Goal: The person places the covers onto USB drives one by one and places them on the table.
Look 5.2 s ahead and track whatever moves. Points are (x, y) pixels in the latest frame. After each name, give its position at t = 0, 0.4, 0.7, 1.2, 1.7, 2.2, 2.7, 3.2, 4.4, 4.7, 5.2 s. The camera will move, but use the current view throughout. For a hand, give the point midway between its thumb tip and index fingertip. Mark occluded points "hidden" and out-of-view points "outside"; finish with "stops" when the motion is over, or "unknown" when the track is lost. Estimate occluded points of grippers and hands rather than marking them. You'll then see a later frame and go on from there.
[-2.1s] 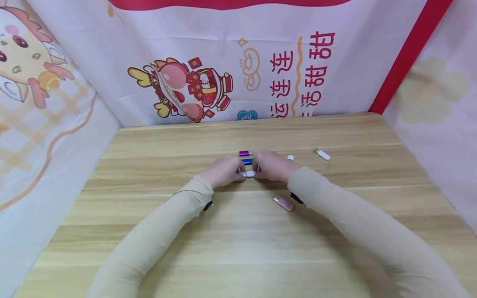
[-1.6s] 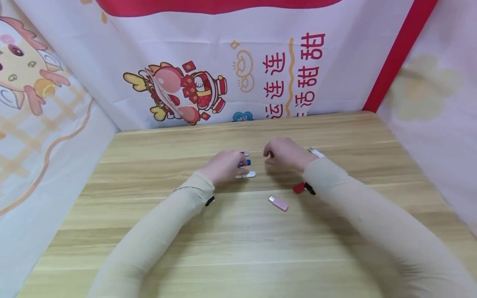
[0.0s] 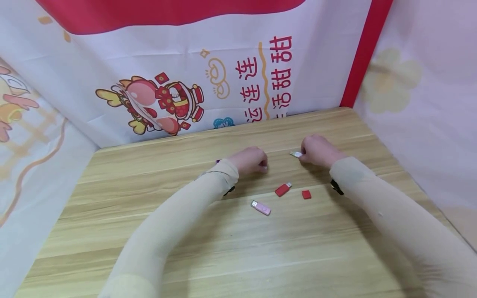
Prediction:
white USB drive with green band: (297, 154) (294, 154) (282, 162) (260, 191) (246, 204) (240, 211) (236, 212) (235, 214) (232, 213) (231, 210) (231, 215)
white USB cap: hidden hidden (254, 172) (236, 190) (230, 204) (229, 212) (228, 213) (228, 216) (226, 214) (225, 211) (225, 217)
left hand: (263, 170) (261, 171) (252, 176) (237, 193) (230, 207) (228, 215) (227, 216) (229, 218) (228, 216) (227, 214) (227, 220)
right hand: (298, 158) (294, 158) (284, 167) (262, 195) (249, 209) (242, 215) (237, 215) (237, 216) (234, 214) (231, 214) (230, 220)

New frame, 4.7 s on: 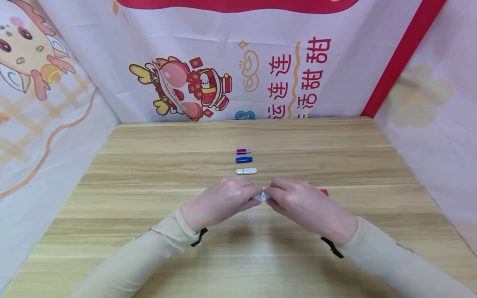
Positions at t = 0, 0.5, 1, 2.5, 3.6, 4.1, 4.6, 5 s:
white USB drive with green band: (265, 196) (259, 202) (253, 199) (251, 178) stops
white USB cap: (259, 196) (253, 203) (249, 199) (243, 178) stops
left hand: (259, 200) (253, 207) (249, 203) (245, 180) (260, 205) (259, 226) (260, 217) (269, 197)
right hand: (263, 200) (256, 207) (251, 203) (257, 168) (284, 189) (280, 202) (280, 204) (276, 203)

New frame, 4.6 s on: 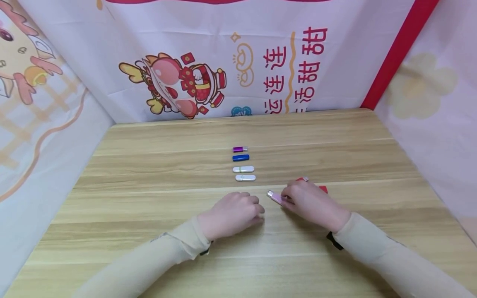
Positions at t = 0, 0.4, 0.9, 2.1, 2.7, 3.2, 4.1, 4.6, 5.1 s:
pink USB drive: (277, 198) (276, 198) (270, 193) (252, 185) (246, 184) (244, 185) (243, 188) (244, 186) (247, 186)
left hand: (257, 217) (266, 196) (265, 195) (227, 185) (235, 187) (237, 188) (239, 186) (236, 184) (246, 182)
right hand: (278, 203) (274, 202) (271, 198) (249, 184) (246, 184) (242, 186) (241, 188) (243, 183) (260, 171)

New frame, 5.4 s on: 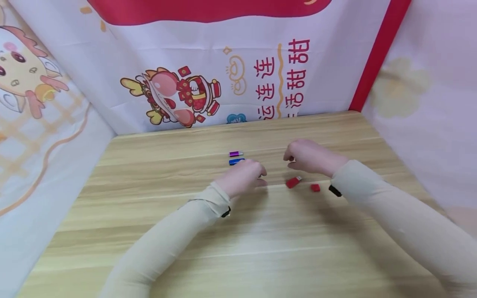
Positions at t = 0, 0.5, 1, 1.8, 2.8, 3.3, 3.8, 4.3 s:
red USB drive: (294, 182) (296, 180) (296, 181) (286, 180) (257, 187) (254, 190) (243, 194) (238, 193)
red USB cap: (315, 188) (315, 188) (315, 187) (304, 180) (272, 186) (264, 188) (251, 193) (247, 192)
left hand: (263, 180) (290, 184) (290, 183) (280, 183) (254, 190) (252, 193) (241, 198) (235, 198)
right hand: (283, 166) (315, 178) (312, 190) (300, 185) (267, 190) (257, 192) (245, 197) (239, 197)

